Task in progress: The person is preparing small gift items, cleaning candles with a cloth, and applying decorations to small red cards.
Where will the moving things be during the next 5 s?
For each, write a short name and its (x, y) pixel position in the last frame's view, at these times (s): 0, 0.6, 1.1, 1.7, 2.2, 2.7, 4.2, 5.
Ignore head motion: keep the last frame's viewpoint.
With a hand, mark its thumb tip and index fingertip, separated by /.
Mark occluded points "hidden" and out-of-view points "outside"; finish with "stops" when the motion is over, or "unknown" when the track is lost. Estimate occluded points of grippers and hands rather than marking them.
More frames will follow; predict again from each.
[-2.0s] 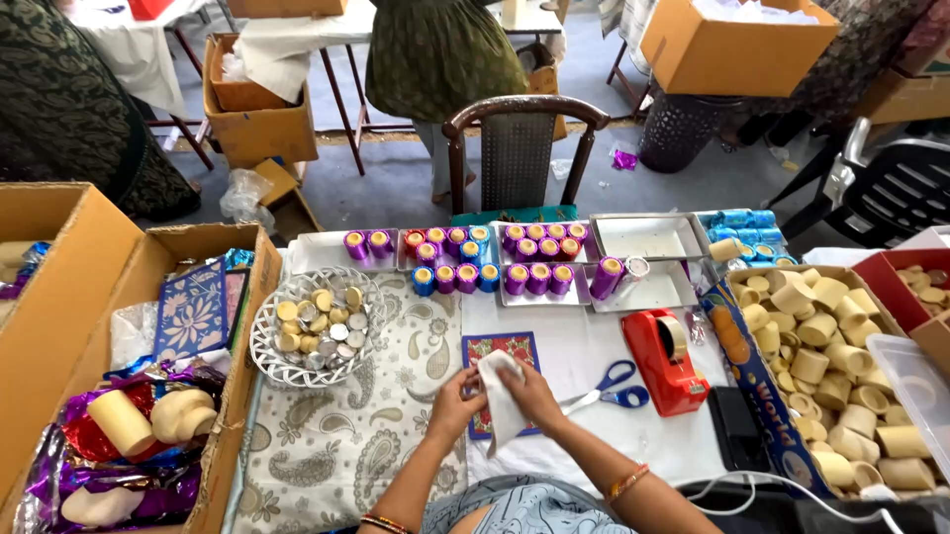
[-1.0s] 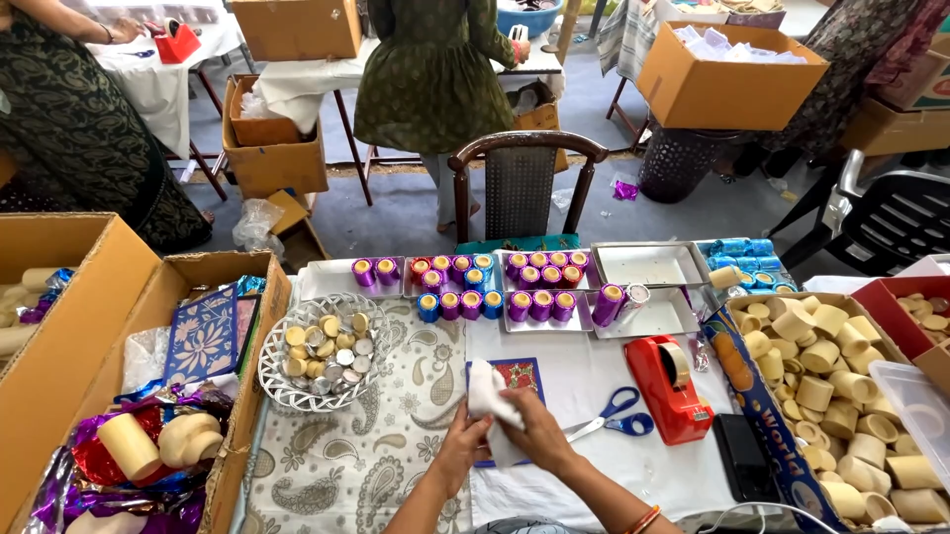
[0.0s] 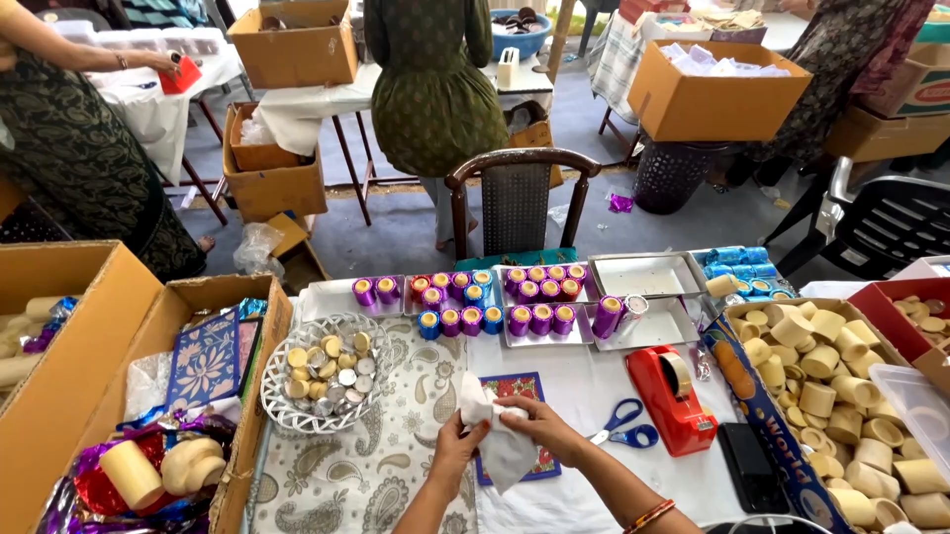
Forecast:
white cloth: (499, 436) (489, 406) (494, 425) (477, 404) (473, 405) (480, 394) (464, 403) (465, 396)
left hand: (487, 421)/(485, 409) (480, 420)/(485, 409) (480, 421)/(484, 412) (472, 412)/(475, 402) (470, 409)/(479, 404) (470, 398)/(479, 392) (471, 413)/(463, 397) (472, 403)/(468, 391)
right hand: (503, 416)/(493, 407) (494, 446)/(489, 413) (500, 415)/(494, 409) (492, 443)/(483, 412) (486, 441)/(481, 421) (490, 427)/(484, 399) (482, 437)/(479, 404) (488, 411)/(483, 391)

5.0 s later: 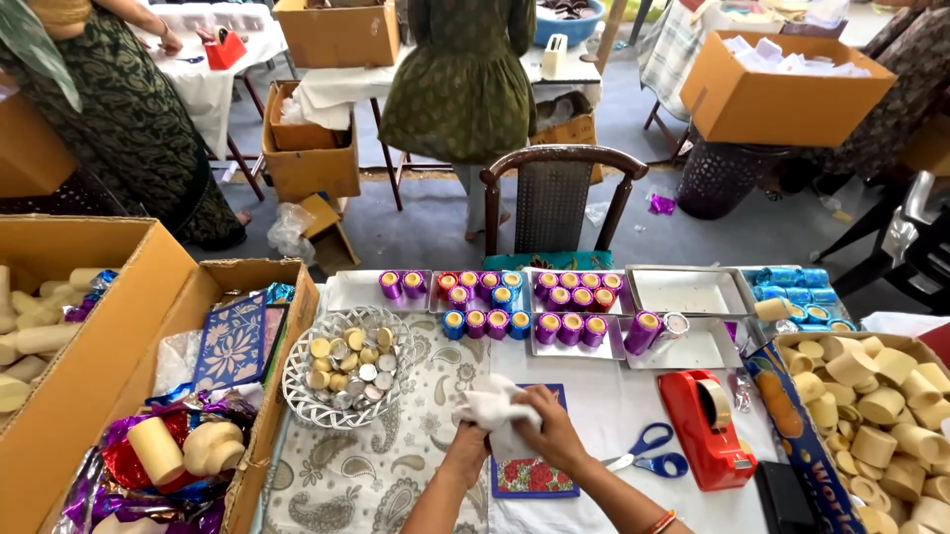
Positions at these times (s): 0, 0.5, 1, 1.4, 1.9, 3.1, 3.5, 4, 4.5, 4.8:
white cloth: (493, 406) (497, 415) (461, 403) (519, 383) (510, 373) (535, 391) (508, 388) (524, 394) (523, 390) (533, 393)
left hand: (500, 412)/(495, 398) (493, 405)/(495, 396) (461, 410)/(473, 402) (516, 377)/(510, 374) (506, 372)/(500, 373) (497, 396)/(499, 385) (498, 391)/(509, 404) (517, 402)/(511, 374) (520, 408)/(507, 370) (529, 408)/(525, 409)
right hand: (517, 425)/(512, 403) (520, 436)/(512, 410) (478, 426)/(472, 414) (527, 357)/(515, 362) (520, 366)/(511, 366) (552, 375)/(555, 370) (528, 411)/(519, 386) (533, 398)/(530, 379) (535, 384)/(526, 370) (545, 377)/(535, 377)

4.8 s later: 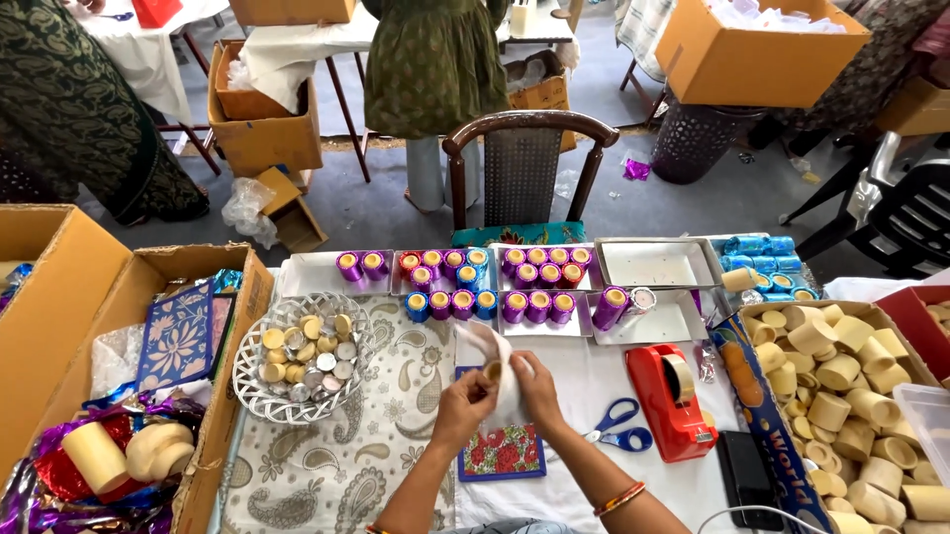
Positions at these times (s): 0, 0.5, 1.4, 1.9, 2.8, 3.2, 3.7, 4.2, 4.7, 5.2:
white cloth: (502, 377) (501, 387) (495, 384) (501, 391) (496, 370) (495, 375) (485, 388) (509, 411) (498, 382) (509, 396)
left hand: (497, 393)/(493, 393) (483, 379)/(481, 386) (478, 379)/(485, 376) (481, 379)/(480, 386) (477, 385)/(485, 381) (499, 401)/(490, 378) (479, 393)/(491, 388) (491, 396)/(493, 385) (497, 396)/(491, 384) (507, 394)/(497, 375)
right hand: (513, 360)/(503, 359) (500, 384)/(501, 361) (492, 402)/(494, 367) (499, 377)/(496, 367) (489, 393)/(494, 374) (505, 381)/(498, 377) (499, 408)/(496, 388) (500, 377)/(507, 371) (511, 381)/(509, 370) (508, 369)/(504, 372)

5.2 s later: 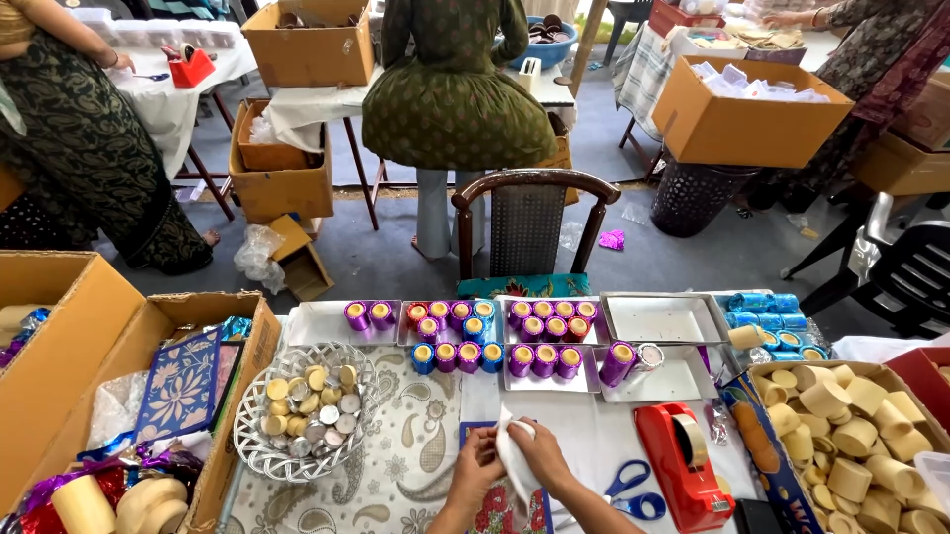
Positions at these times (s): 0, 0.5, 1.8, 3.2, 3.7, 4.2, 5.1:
white cloth: (514, 457) (509, 445) (540, 467) (513, 451) (521, 463) (528, 474) (521, 450)
cream cylindrical candle: (498, 450) (497, 452) (520, 465) (504, 469) (508, 463) (516, 451) (504, 450)
left hand: (511, 454)/(501, 433) (515, 467)/(503, 437) (522, 484)/(519, 448) (522, 480)/(507, 451) (523, 475)/(491, 418) (520, 468)/(503, 449) (510, 459)/(502, 430)

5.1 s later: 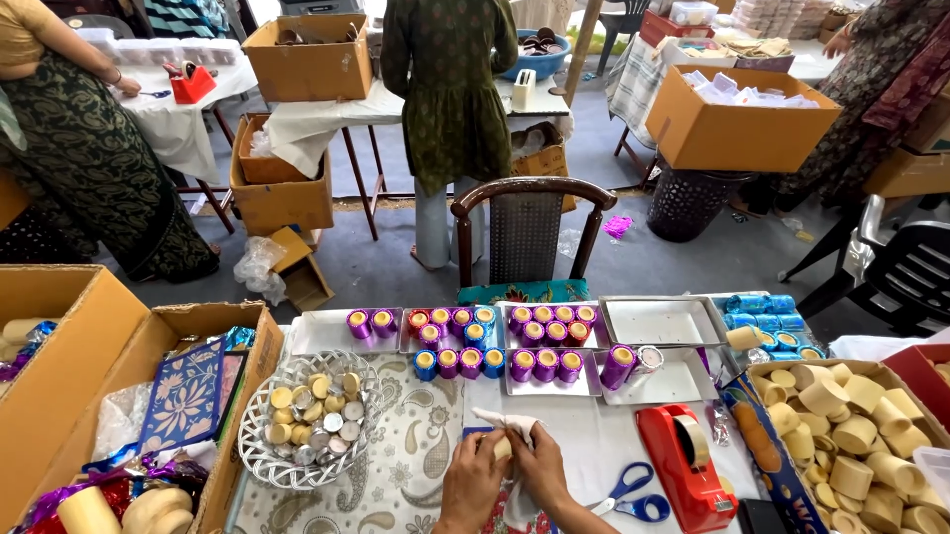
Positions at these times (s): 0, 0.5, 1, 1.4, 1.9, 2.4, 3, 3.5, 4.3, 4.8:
white cloth: (518, 448) (520, 448) (501, 450) (515, 468) (495, 453) (532, 500) (499, 463) (509, 476) (508, 437) (523, 483)
cream cylindrical candle: (502, 448) (499, 446) (492, 447) (495, 451) (500, 462) (507, 474) (497, 466) (489, 460) (487, 459) (502, 453)
left hand: (508, 457)/(499, 428) (510, 454)/(499, 430) (500, 448)/(494, 439) (500, 453)/(495, 437) (483, 452)/(493, 443) (515, 469)/(491, 452) (492, 450)/(486, 452) (502, 475)/(490, 450) (500, 477)/(472, 425) (511, 468)/(481, 405)
right hand: (511, 432)/(512, 433) (517, 428)/(508, 434) (512, 432)/(498, 425) (507, 435)/(509, 438) (494, 465)/(493, 448) (509, 448)/(498, 459) (506, 438)/(495, 436) (511, 432)/(499, 443) (505, 451)/(501, 441) (534, 436)/(511, 445)

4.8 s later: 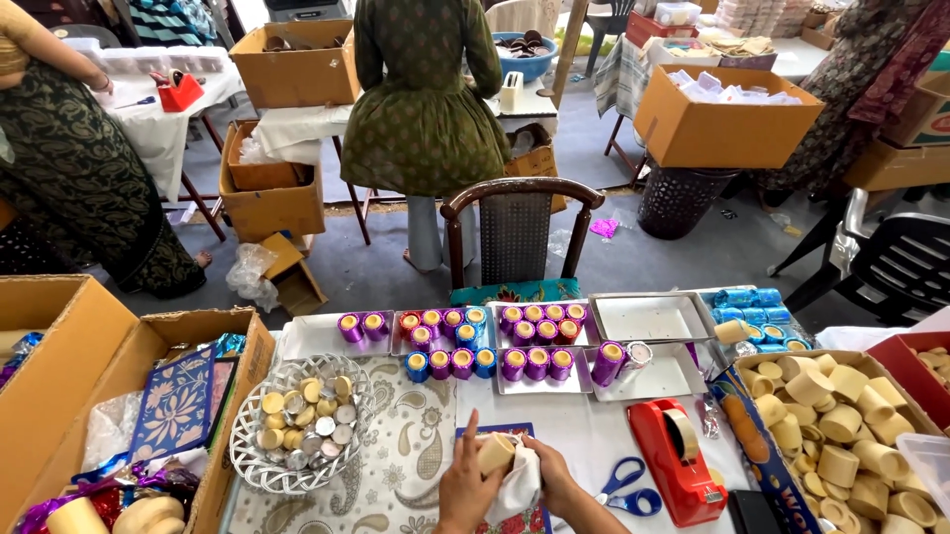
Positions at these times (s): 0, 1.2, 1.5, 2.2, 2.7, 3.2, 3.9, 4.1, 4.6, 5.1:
white cloth: (517, 484) (508, 457) (504, 467) (499, 438) (517, 490) (478, 456) (491, 451) (489, 433) (528, 476) (515, 465)
left hand: (503, 469)/(472, 407) (494, 451)/(488, 449) (491, 450)/(488, 455) (481, 449)/(489, 452) (505, 467)/(491, 466) (465, 444)/(486, 452) (486, 474)/(485, 476) (479, 454)/(492, 446) (517, 465)/(512, 462) (483, 446)/(489, 452)
right hand: (526, 436)/(503, 447) (507, 428)/(496, 428) (507, 431)/(496, 432) (493, 466)/(495, 442) (503, 434)/(494, 440) (481, 486)/(479, 451) (497, 438)/(497, 440) (488, 457)/(498, 441) (528, 424)/(520, 433) (493, 426)/(496, 427)

